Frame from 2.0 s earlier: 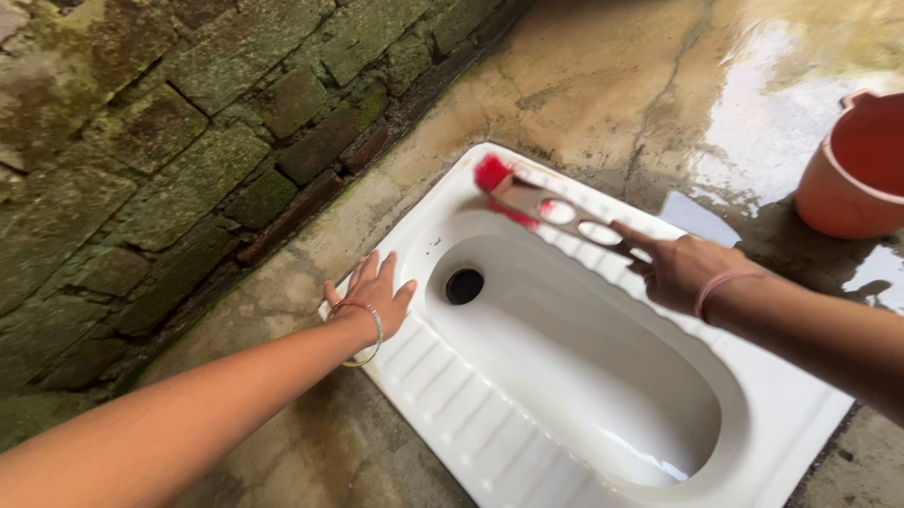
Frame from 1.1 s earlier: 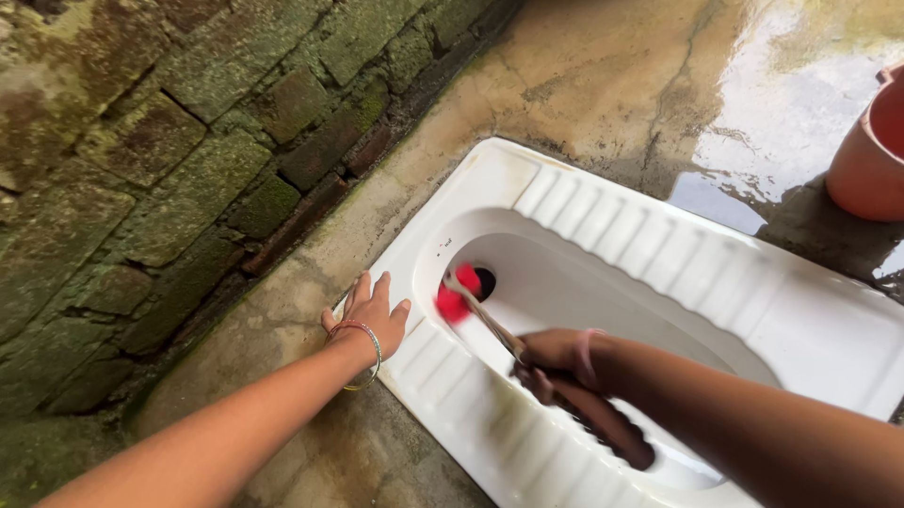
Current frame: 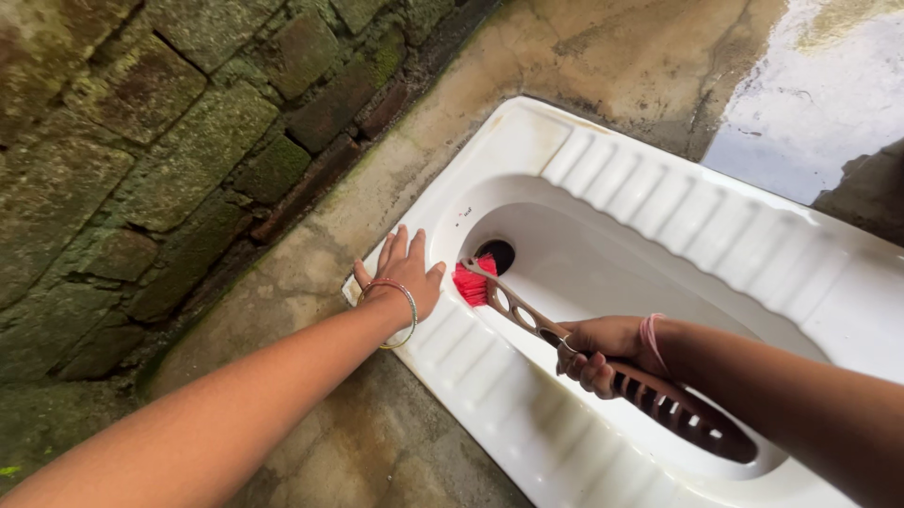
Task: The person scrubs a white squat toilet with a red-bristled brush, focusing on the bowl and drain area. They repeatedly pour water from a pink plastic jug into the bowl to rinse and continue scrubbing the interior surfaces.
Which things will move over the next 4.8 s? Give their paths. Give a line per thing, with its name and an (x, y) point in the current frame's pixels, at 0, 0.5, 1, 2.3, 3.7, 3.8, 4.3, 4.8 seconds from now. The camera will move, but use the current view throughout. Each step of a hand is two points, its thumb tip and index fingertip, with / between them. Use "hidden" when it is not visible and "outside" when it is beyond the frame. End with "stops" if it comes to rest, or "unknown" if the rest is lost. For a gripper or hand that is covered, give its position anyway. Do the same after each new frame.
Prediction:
red-bristled toilet brush: (572, 343) (596, 350) (594, 337) (570, 284) (706, 271) (669, 270) (578, 292) (571, 358)
left hand: (439, 267)/(417, 230) (434, 273)/(411, 235) (494, 288)/(450, 254) (474, 291)/(433, 263) (494, 291)/(455, 262) (500, 292)/(461, 268) (594, 274)/(604, 292) (585, 358)/(588, 364)
right hand: (558, 350)/(560, 357) (589, 368)/(590, 372) (585, 356)/(581, 358) (549, 278)/(567, 291) (694, 276)/(732, 305) (643, 270)/(675, 300) (590, 269)/(583, 282) (819, 257)/(829, 204)

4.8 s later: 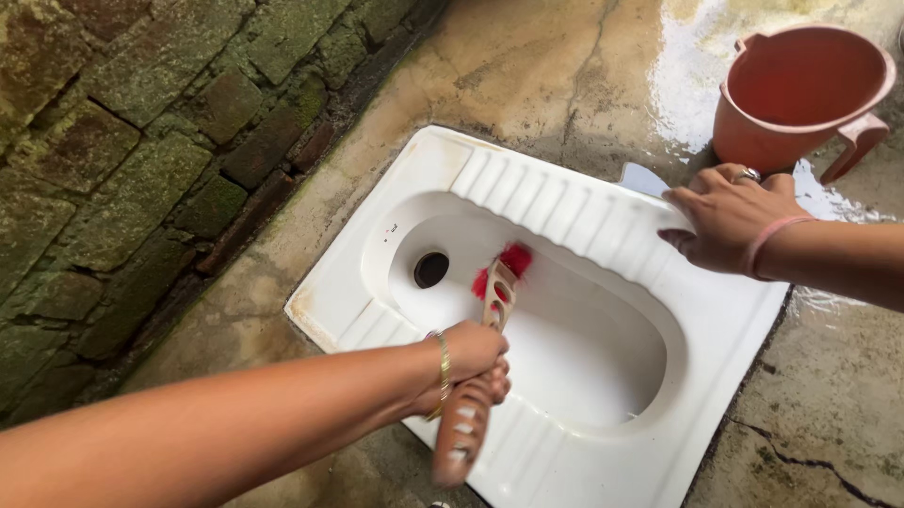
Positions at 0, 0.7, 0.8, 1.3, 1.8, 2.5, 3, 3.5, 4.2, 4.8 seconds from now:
red-bristled toilet brush: (483, 346) (464, 338) (451, 304) (445, 315) (460, 361) (451, 340) (477, 389) (510, 394) (475, 370) (473, 378)
left hand: (496, 344)/(497, 349) (482, 332)/(476, 333) (485, 315)/(478, 315) (483, 339)/(469, 345) (475, 350)/(462, 359) (477, 345)/(468, 349) (491, 391)/(480, 396) (517, 390)/(506, 397) (488, 370)/(481, 375) (490, 378)/(479, 383)
right hand: (656, 235)/(663, 194) (634, 284)/(622, 223) (630, 288)/(616, 227) (638, 284)/(627, 224) (654, 294)/(644, 234) (665, 292)/(655, 235) (671, 289)/(660, 232) (670, 299)/(659, 241) (674, 311)/(653, 250) (683, 316)/(662, 255)

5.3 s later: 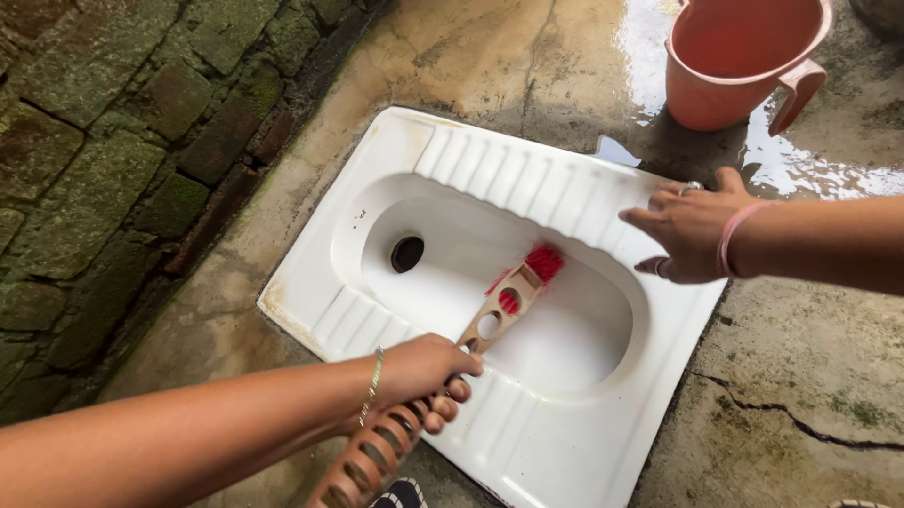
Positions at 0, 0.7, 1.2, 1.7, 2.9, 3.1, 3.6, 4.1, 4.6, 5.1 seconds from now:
red-bristled toilet brush: (452, 370) (492, 374) (469, 375) (450, 387) (460, 376) (458, 370) (454, 348) (456, 297) (456, 356) (449, 342)
left hand: (476, 366)/(467, 372) (514, 365)/(499, 382) (504, 375)/(484, 381) (485, 393)/(463, 390) (495, 373)/(486, 396) (491, 373)/(480, 397) (490, 345)/(459, 349) (483, 306)/(444, 302) (490, 352)/(441, 378) (481, 339)/(435, 353)
right hand: (641, 273)/(623, 215) (639, 261)/(620, 203) (643, 254)/(628, 193) (645, 258)/(628, 201) (655, 288)/(625, 221) (649, 291)/(619, 227) (657, 289)/(631, 225) (663, 289)/(638, 228) (669, 293)/(646, 237) (671, 292)/(648, 234)

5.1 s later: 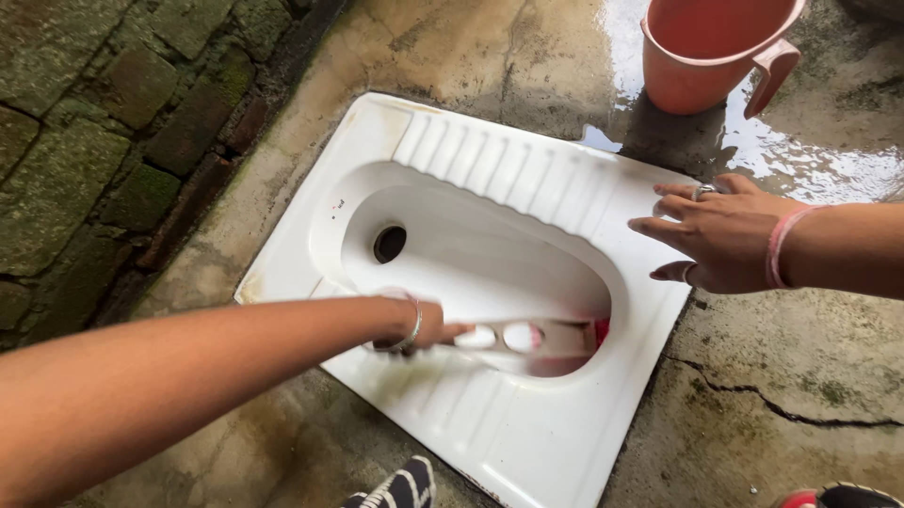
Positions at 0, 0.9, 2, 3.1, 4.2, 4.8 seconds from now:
red-bristled toilet brush: (435, 334) (379, 288) (377, 305) (408, 314) (421, 350) (410, 354)
left hand: (468, 331)/(421, 346) (416, 291)/(359, 304) (415, 307)/(358, 322) (442, 317)/(381, 331) (443, 340)/(388, 362) (437, 341)/(386, 370)
right hand: (655, 280)/(633, 223) (656, 281)/(636, 223) (641, 292)/(621, 236) (651, 295)/(626, 238) (636, 295)/(613, 240) (649, 303)/(622, 249)

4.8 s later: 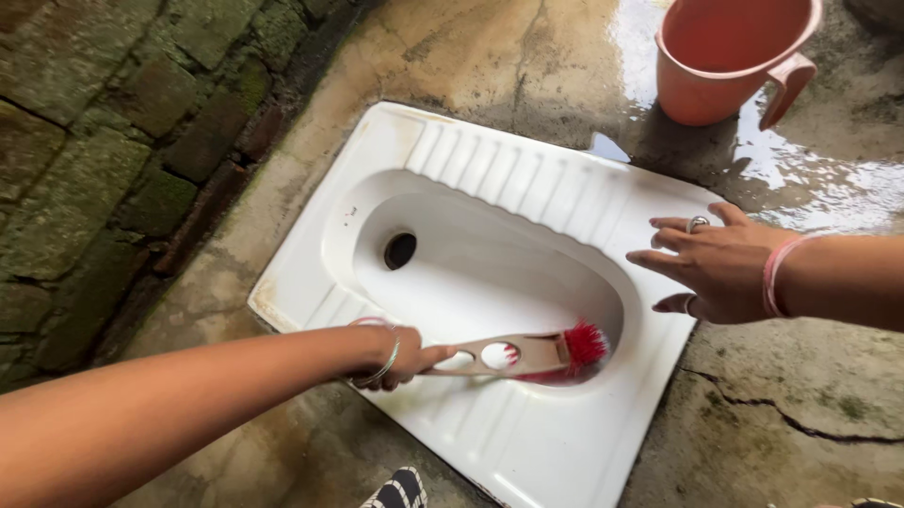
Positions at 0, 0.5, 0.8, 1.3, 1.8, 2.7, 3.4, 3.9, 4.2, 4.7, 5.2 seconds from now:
red-bristled toilet brush: (421, 361) (411, 364) (348, 327) (379, 339) (408, 364) (362, 336) (420, 347) (422, 351) (344, 309) (386, 307) (398, 299)
left hand: (447, 348)/(396, 376) (435, 362)/(395, 383) (393, 309)/(357, 348) (413, 331)/(393, 345) (425, 357)/(402, 365) (398, 329)/(348, 352) (444, 343)/(386, 357) (446, 347)/(388, 361) (386, 302)/(342, 328) (410, 300)/(412, 298) (431, 292)/(388, 303)
right hand: (663, 313)/(636, 258) (634, 310)/(596, 255) (649, 313)/(612, 261) (645, 317)/(608, 262) (650, 317)/(617, 265) (653, 317)/(621, 262) (657, 317)/(625, 262) (659, 319)/(623, 263) (662, 316)/(623, 259) (655, 317)/(617, 259) (672, 283)/(638, 219)

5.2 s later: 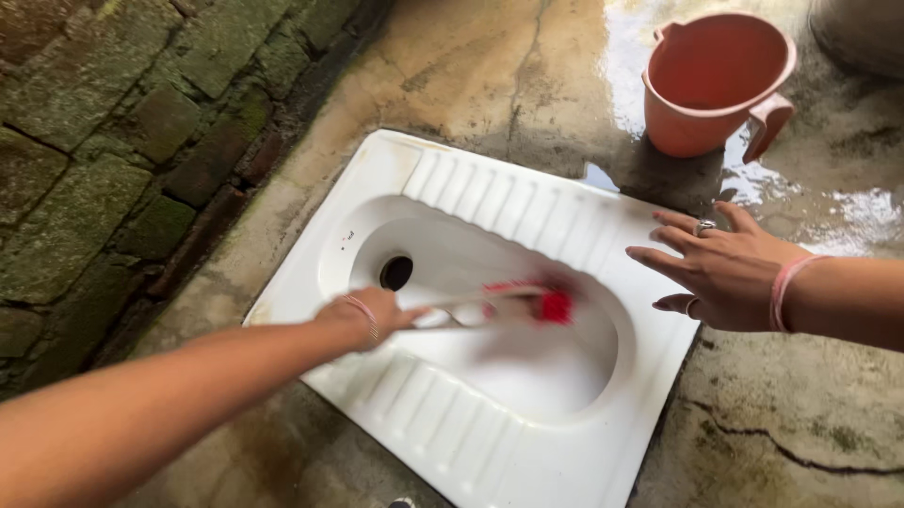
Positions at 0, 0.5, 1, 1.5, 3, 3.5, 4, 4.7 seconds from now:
red-bristled toilet brush: (391, 322) (414, 322) (407, 329) (398, 310) (392, 193) (587, 76) (626, 56) (603, 86)
pink plastic jug: (713, 85) (713, 85) (713, 85) (778, 29) outside outside outside outside
left hand: (424, 314)/(381, 325) (444, 316)/(399, 330) (437, 315)/(388, 342) (433, 300)/(384, 327) (405, 151)/(376, 214) (592, 21)/(595, 95) (634, 13)/(636, 76) (610, 50)/(608, 110)
right hand: (655, 305)/(621, 244) (664, 235)/(632, 168) (654, 179)/(658, 116) (701, 74)/(772, 13) outside outside outside outside

